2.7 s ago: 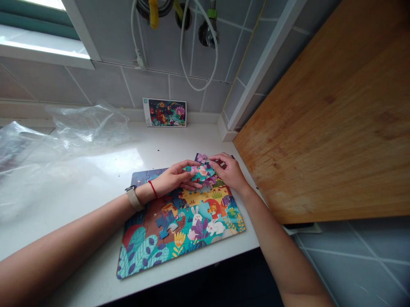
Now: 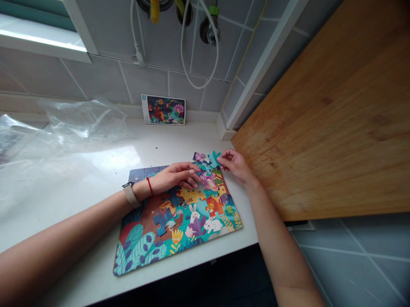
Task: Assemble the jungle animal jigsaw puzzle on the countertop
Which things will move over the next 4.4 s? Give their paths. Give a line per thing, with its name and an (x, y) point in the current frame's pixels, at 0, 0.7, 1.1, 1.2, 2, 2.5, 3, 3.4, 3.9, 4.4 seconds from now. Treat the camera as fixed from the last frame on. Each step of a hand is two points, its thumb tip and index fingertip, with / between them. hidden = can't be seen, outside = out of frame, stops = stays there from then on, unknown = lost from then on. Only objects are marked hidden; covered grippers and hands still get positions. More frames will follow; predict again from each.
teal puzzle piece: (215, 159) (213, 163) (213, 165) (212, 167) (209, 165) (220, 150) (218, 156) (217, 155) stops
pink flower puzzle piece: (199, 157) (199, 157) (199, 157) (199, 157) (199, 157) (199, 157) (199, 157) (197, 154) (208, 157) (219, 160)
left hand: (197, 172)/(200, 173) (196, 172)/(200, 173) (196, 172)/(200, 172) (196, 172)/(200, 173) (196, 171)/(199, 167) (196, 171)/(199, 170) (196, 171)/(199, 172) (192, 166)/(196, 168) (192, 165)/(195, 167) (202, 190)/(208, 180)
right hand: (216, 159)/(221, 158) (217, 161)/(221, 159) (217, 162)/(214, 153) (215, 165)/(210, 157) (211, 170)/(216, 166) (223, 152)/(228, 153) (210, 156)/(209, 153) (194, 161)/(196, 150) (205, 152)/(212, 148) (219, 158)/(222, 150)

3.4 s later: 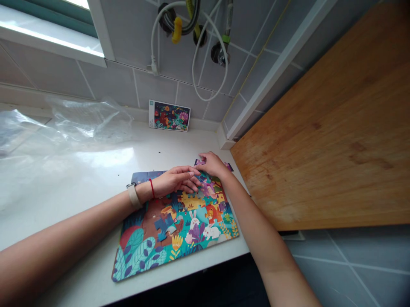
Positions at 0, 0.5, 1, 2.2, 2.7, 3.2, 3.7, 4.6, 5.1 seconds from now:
pink flower puzzle piece: (200, 162) (212, 166) (221, 169) (219, 187) (216, 183) stops
left hand: (196, 174)/(198, 175) (196, 173)/(197, 174) (203, 197)/(208, 188) (200, 187)/(204, 181) (199, 187)/(203, 181) (200, 186)/(203, 181) (198, 184)/(200, 181) (198, 190)/(204, 186) (198, 189)/(203, 185)
right hand: (195, 167)/(196, 157) (207, 161)/(213, 157) (220, 167)/(222, 159) (218, 183)/(225, 187) (216, 181)/(223, 185) (215, 182)/(225, 183) (218, 171)/(225, 177) (211, 180)/(210, 170) (219, 171)/(220, 167)

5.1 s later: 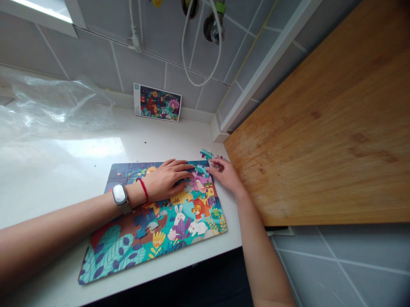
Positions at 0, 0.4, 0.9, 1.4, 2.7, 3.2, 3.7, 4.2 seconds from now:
purple edge puzzle piece: (218, 158) (220, 159) (220, 160) (217, 163) (212, 189) (210, 191) stops
left hand: (186, 183)/(192, 179) (186, 183)/(192, 179) (186, 183)/(192, 179) (189, 186)/(191, 186) (190, 196)/(195, 192) (189, 196)/(195, 192) (189, 195)/(196, 192) (197, 220)/(207, 202)
right hand: (210, 164)/(211, 160) (218, 163)/(223, 156) (215, 163)/(221, 160) (216, 163)/(223, 163) (208, 182)/(206, 183) (207, 182)/(213, 180) stops

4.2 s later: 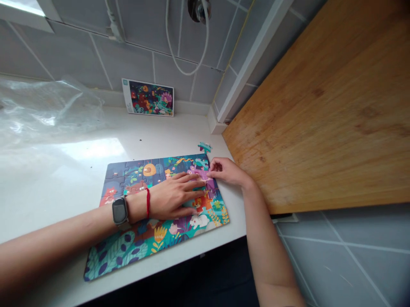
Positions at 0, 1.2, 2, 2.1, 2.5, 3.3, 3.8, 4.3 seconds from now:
right hand: (205, 176)/(211, 172) (224, 191)/(217, 186) (213, 220)/(213, 201) (213, 220)/(213, 200) (212, 220)/(213, 199) (205, 216)/(210, 189) (214, 214)/(217, 195) (221, 225)/(217, 212)

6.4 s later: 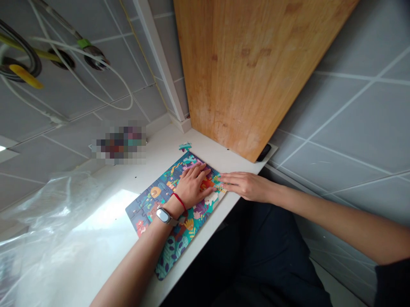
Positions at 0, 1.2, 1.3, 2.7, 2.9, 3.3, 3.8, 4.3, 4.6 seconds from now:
teal puzzle piece: (185, 147) (185, 147) (185, 147) (185, 144) (184, 142) (181, 155) (174, 158) (177, 164) (186, 172)
left hand: (215, 188)/(211, 171) (213, 187)/(212, 172) (213, 187)/(212, 172) (167, 159)/(170, 160) (168, 159)/(170, 159) (179, 164)/(171, 154) (171, 159)/(167, 160) (171, 158)/(174, 164) (170, 158)/(178, 167)
right hand: (232, 187)/(217, 189) (226, 191)/(218, 174) (227, 192)/(217, 175) (185, 143)/(184, 138) (184, 139)/(185, 135) (179, 149)/(182, 144) (179, 157)/(176, 147) (181, 167)/(182, 161) (189, 171)/(179, 168)

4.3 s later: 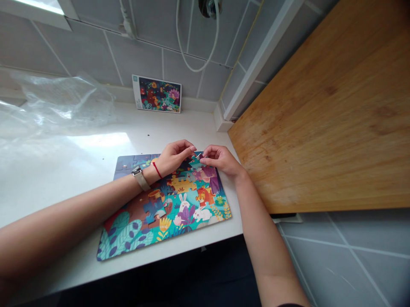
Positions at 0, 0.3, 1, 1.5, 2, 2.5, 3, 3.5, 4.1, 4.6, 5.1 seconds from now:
teal puzzle piece: (198, 158) (200, 172) (204, 191) (202, 199) stops
dark blue puzzle piece: (154, 210) (154, 210) (154, 210) (154, 210) (154, 210) (154, 210) (151, 210) (148, 201) (135, 208) (133, 201) (159, 198)
left hand: (199, 148)/(194, 154) (198, 148)/(194, 160) (197, 147)/(194, 158) (205, 168)/(204, 163) (207, 205)/(209, 165) (183, 171)/(183, 153) (147, 226)/(152, 202) (158, 208)/(140, 203) (141, 217)/(146, 205) (145, 202)/(152, 196) (159, 205)/(159, 190)
right hand: (200, 163)/(203, 157) (204, 174)/(196, 161) (203, 188)/(201, 187) (204, 188)/(209, 184) (207, 193)/(214, 187) (217, 166)/(222, 173) (215, 163)/(218, 168) (221, 161)/(221, 167) (224, 158)/(223, 163) stops

